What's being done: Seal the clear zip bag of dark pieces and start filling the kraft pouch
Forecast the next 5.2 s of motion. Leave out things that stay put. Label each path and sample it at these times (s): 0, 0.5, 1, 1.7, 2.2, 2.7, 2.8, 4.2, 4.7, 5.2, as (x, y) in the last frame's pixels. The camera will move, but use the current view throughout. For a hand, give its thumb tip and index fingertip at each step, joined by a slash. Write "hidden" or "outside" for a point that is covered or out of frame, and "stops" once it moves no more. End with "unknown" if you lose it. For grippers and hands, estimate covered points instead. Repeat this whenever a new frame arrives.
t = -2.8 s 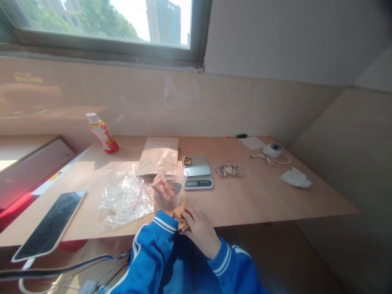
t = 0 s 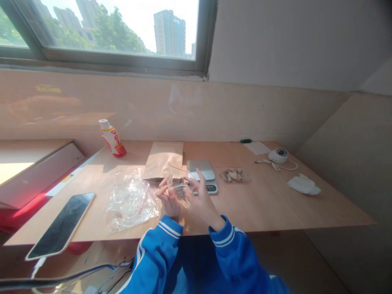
clear zip bag of dark pieces: (181, 186) (193, 194) (201, 194) (203, 194) stops
right hand: (185, 189)/(196, 169) (204, 183)/(195, 178) (215, 183)/(211, 183) (223, 184)/(216, 182) (223, 184)/(220, 184) (224, 185)/(221, 185) (224, 184)/(221, 185) (217, 186)/(216, 185) stops

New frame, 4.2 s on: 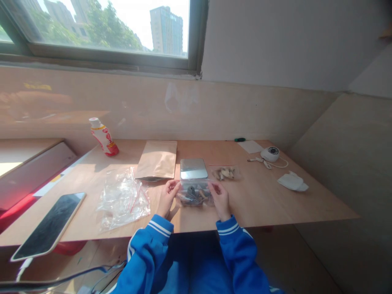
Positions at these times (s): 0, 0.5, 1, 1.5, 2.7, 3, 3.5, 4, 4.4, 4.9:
left hand: (180, 184)/(180, 182) (181, 183)/(181, 184) (181, 185)/(181, 184) (181, 185)/(181, 184) (184, 187)/(184, 187) (187, 188)/(187, 185) (187, 187)/(186, 188) stops
right hand: (209, 184)/(208, 183) (211, 185)/(210, 184) (211, 184)/(210, 184) (210, 184)/(209, 183) (207, 186)/(206, 186) (204, 187)/(202, 186) (203, 188)/(202, 188) (199, 191)/(198, 191) stops

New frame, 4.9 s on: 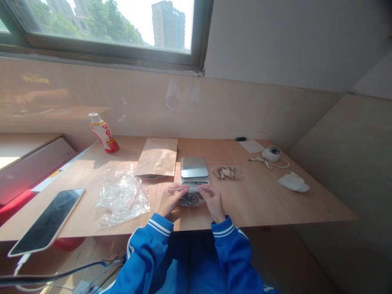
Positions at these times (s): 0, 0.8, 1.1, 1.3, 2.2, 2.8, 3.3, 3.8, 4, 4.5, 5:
clear zip bag of dark pieces: (192, 196) (192, 197) (192, 197) (192, 197) (191, 198) (191, 197) (193, 197) (231, 183) (228, 184) (228, 176) (229, 179)
left hand: (188, 188)/(188, 188) (190, 191)/(190, 186) (191, 191)/(191, 191) (191, 192)/(190, 193) (192, 191)/(191, 192) (172, 182)/(186, 186) (175, 183)/(187, 189) (178, 182)/(188, 193) (176, 181)/(186, 192) (163, 184)/(163, 173) (152, 173)/(157, 168)
right hand: (198, 188)/(199, 188) (197, 190)/(196, 187) (195, 191)/(195, 190) (196, 191)/(196, 192) (193, 191)/(194, 192) (206, 185)/(200, 187) (213, 183)/(204, 187) (247, 166)/(247, 167) (231, 176)/(237, 169) (219, 173)/(228, 163) (158, 195)/(154, 179)

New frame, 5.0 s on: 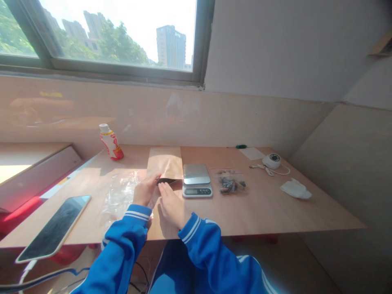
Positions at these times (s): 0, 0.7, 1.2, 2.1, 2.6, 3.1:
dark and orange dried peel piece: hidden hidden (171, 184) (198, 173) stops
right hand: (162, 201)/(158, 186) (164, 184)/(168, 178) (176, 182)/(174, 179) (173, 185)/(163, 186) (162, 179)/(160, 181) (170, 183)/(165, 180)

